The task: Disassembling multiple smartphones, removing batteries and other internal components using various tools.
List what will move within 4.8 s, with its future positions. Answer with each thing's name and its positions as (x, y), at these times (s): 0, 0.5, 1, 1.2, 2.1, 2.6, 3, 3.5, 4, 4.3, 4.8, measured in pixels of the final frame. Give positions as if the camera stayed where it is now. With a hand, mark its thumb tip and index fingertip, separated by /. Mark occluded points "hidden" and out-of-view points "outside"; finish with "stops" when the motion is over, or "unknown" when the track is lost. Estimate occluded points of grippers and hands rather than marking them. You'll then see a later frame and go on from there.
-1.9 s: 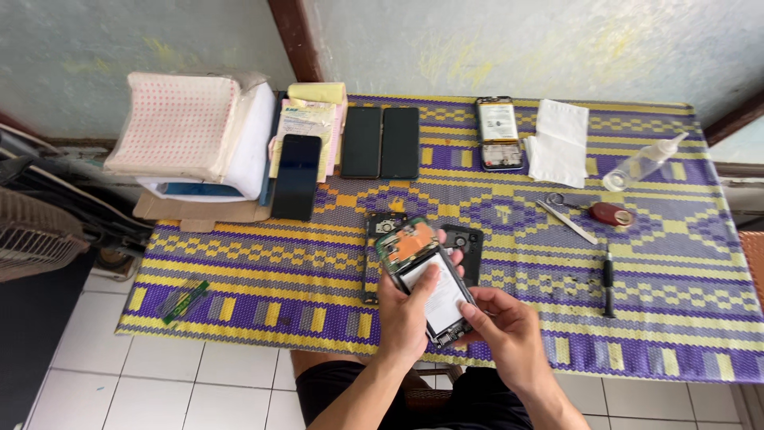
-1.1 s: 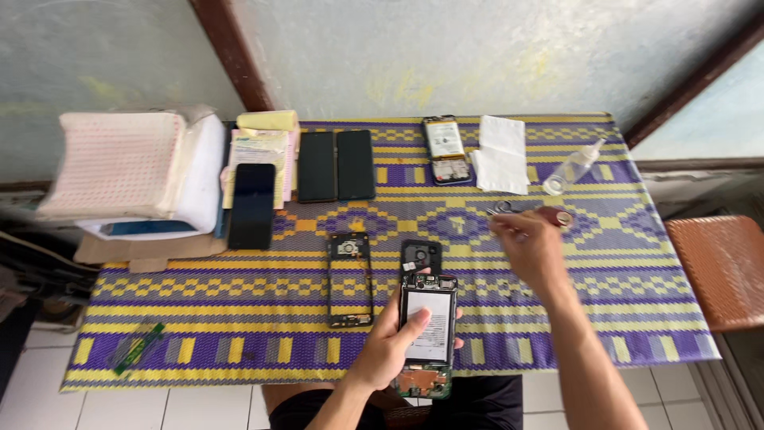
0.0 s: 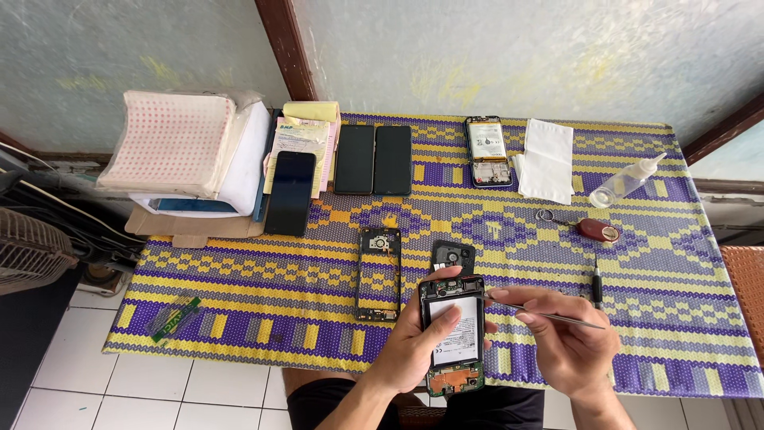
opened phone chassis with copper-covered board: (452, 336) (455, 340) (447, 333) (449, 325) (451, 326) (444, 343) (439, 341) (432, 330) (417, 302) (416, 308) (426, 326)
white phone battery: (454, 331) (455, 334) (447, 328) (450, 322) (452, 326) (445, 340) (439, 335) (433, 323) (428, 308) (481, 263) (480, 315)
metal tweezers: (547, 315) (546, 327) (532, 312) (531, 305) (527, 282) (504, 284) (549, 246) (524, 228) (529, 235) stops
left hand: (455, 318)/(462, 275) (459, 322)/(469, 282) (460, 321)/(466, 287) (464, 322)/(470, 289) (466, 333)/(476, 299) (464, 338)/(476, 288) (449, 335)/(462, 274) (429, 311)/(443, 259) (418, 286)/(412, 247) (365, 277)/(402, 243) (424, 285)/(395, 242)
right hand: (523, 318)/(530, 316) (527, 326)/(519, 330) (511, 307)/(505, 313) (506, 311)/(498, 322) (500, 298)/(499, 299) (491, 299)/(504, 313) (534, 259)/(524, 253) (525, 244)/(531, 226) (437, 325)/(438, 324) (483, 287)/(476, 261) (496, 305)/(492, 314)

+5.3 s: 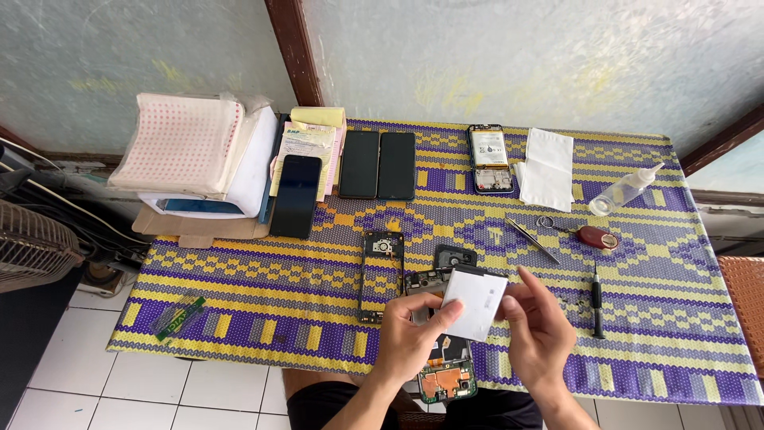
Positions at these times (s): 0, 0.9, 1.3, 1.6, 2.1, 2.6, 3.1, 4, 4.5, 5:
opened phone chassis with copper-covered board: (442, 346) (419, 353) (410, 344) (421, 347) (425, 350) (423, 298) (456, 311) (468, 326) (479, 321) (482, 320)
white phone battery: (473, 303) (426, 307) (426, 309) (436, 313) (425, 302) (361, 291) (315, 291) stops
left hand: (459, 314)/(460, 322) (424, 315)/(433, 326) (427, 321)/(431, 335) (435, 324)/(436, 344) (420, 311)/(435, 319) (354, 308)/(367, 295) (314, 297)/(312, 314) (480, 328)/(481, 299) (488, 315)/(491, 285) (488, 318)/(497, 288)
right hand: (510, 307)/(522, 278) (443, 316)/(437, 310) (445, 318)/(440, 313) (453, 320)/(447, 321) (458, 316)/(442, 313) (456, 315)/(455, 293) (503, 290)/(499, 270) (486, 288)/(478, 268) (504, 320)/(506, 311) (507, 316)/(508, 311)

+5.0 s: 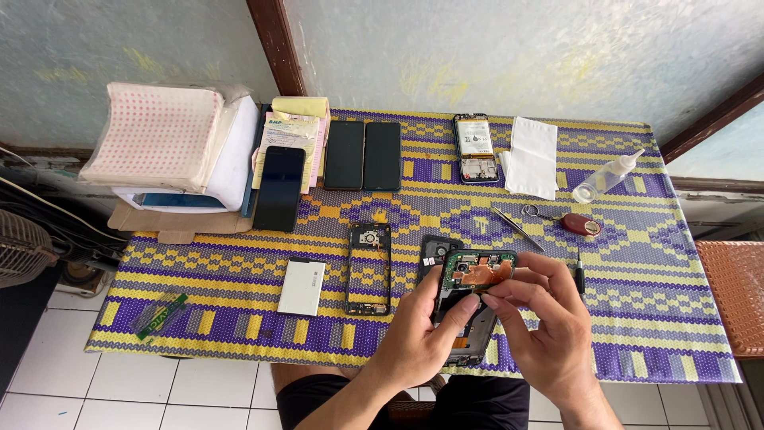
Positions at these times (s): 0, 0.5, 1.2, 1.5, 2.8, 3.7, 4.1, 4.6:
opened phone chassis with copper-covered board: (469, 308) (470, 310) (473, 321) (470, 323) (468, 319) (481, 326) (482, 334) (486, 343)
left hand: (475, 305)/(484, 276) (473, 307)/(484, 283) (478, 313)/(487, 289) (476, 315)/(484, 291) (470, 325)/(478, 310) (472, 341)/(485, 319) (464, 340)/(485, 327) (460, 338)/(487, 335)
right hand: (494, 304)/(495, 298) (493, 308)/(499, 299) (496, 310)/(504, 263) (492, 312)/(497, 264) (502, 343)/(529, 288) (493, 339)/(501, 340) (495, 355)/(533, 308) (496, 364)/(498, 341)

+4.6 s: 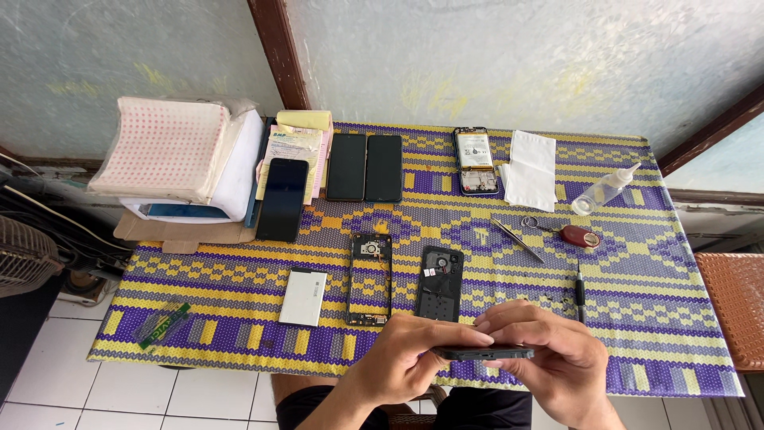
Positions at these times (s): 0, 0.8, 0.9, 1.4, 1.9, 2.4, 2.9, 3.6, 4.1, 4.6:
opened phone chassis with copper-covered board: (483, 352) (485, 354) (484, 351) (467, 328) (458, 327) (454, 328) (447, 322) (437, 322) (433, 316) (433, 314)
left hand: (458, 348)/(485, 344) (457, 345)/(487, 346) (464, 352)/(487, 342) (464, 340)/(475, 316) (463, 334)/(471, 308) (461, 327)/(466, 307) (452, 312)/(456, 281) (450, 298)/(451, 283) (432, 285)/(439, 278) (446, 310)/(443, 280)
right hand: (493, 374)/(495, 350) (503, 371)/(494, 353) (492, 364)/(492, 350) (481, 336)/(484, 321) (470, 327)/(480, 317) (459, 318)/(458, 301) (462, 303)/(454, 289) (455, 308)/(443, 286) (443, 312)/(432, 284) (448, 301)/(436, 293)

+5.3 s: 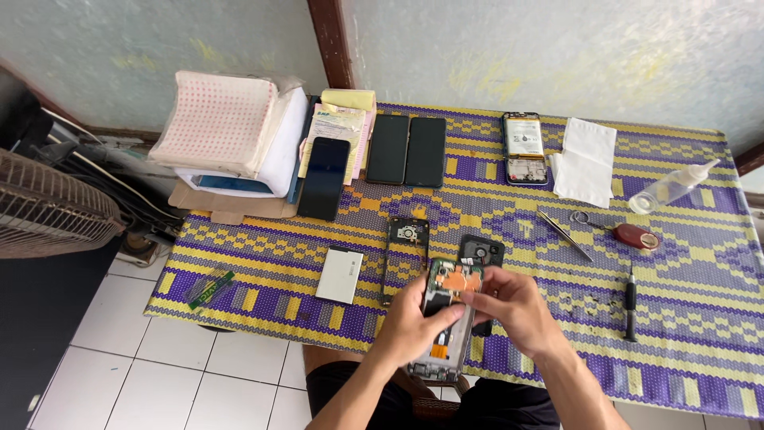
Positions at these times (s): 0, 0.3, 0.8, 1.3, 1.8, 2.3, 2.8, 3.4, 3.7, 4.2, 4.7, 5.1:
opened phone chassis with copper-covered board: (445, 321) (427, 339) (377, 298) (388, 298) (387, 311) (395, 312) (427, 323) (450, 307) (476, 276) (482, 271) stops
black phone midframe: (406, 260) (406, 260) (406, 260) (406, 260) (406, 260) (427, 260) (485, 277) (490, 268) (490, 268) hidden hidden hidden
left hand: (463, 315)/(458, 294) (441, 328)/(435, 305) (384, 282)/(345, 256) (396, 282)/(357, 259) (394, 293)/(357, 272) (404, 297)/(376, 264) (440, 308)/(403, 276) (450, 293)/(421, 261) (469, 267)/(458, 244) (454, 271)/(441, 249) (457, 274)/(446, 252) (458, 275)/(449, 255)
right hand: (466, 304)/(464, 300) (440, 318)/(446, 323) (404, 336)/(400, 324) (473, 290)/(515, 261) (455, 277)/(485, 256) (450, 276)/(452, 287) (510, 297)/(519, 311) (477, 320)/(495, 283) (457, 309)/(497, 271) (462, 295)/(513, 268) (462, 293)/(520, 265) (464, 289)/(520, 261)

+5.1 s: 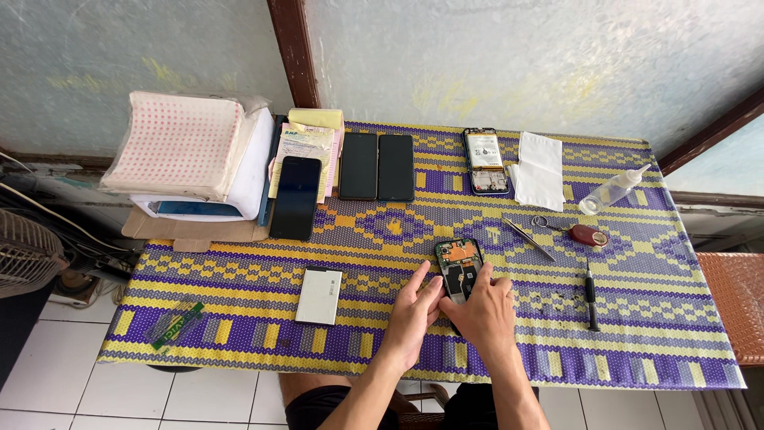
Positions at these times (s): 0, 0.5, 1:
opened phone chassis with copper-covered board: (462, 281) (462, 275) (446, 183)
left hand: (438, 286)/(426, 268) (409, 285)/(398, 264) (359, 323)/(346, 295)
right hand: (443, 299)/(491, 268) (444, 299)/(492, 262) (426, 200)/(474, 174)

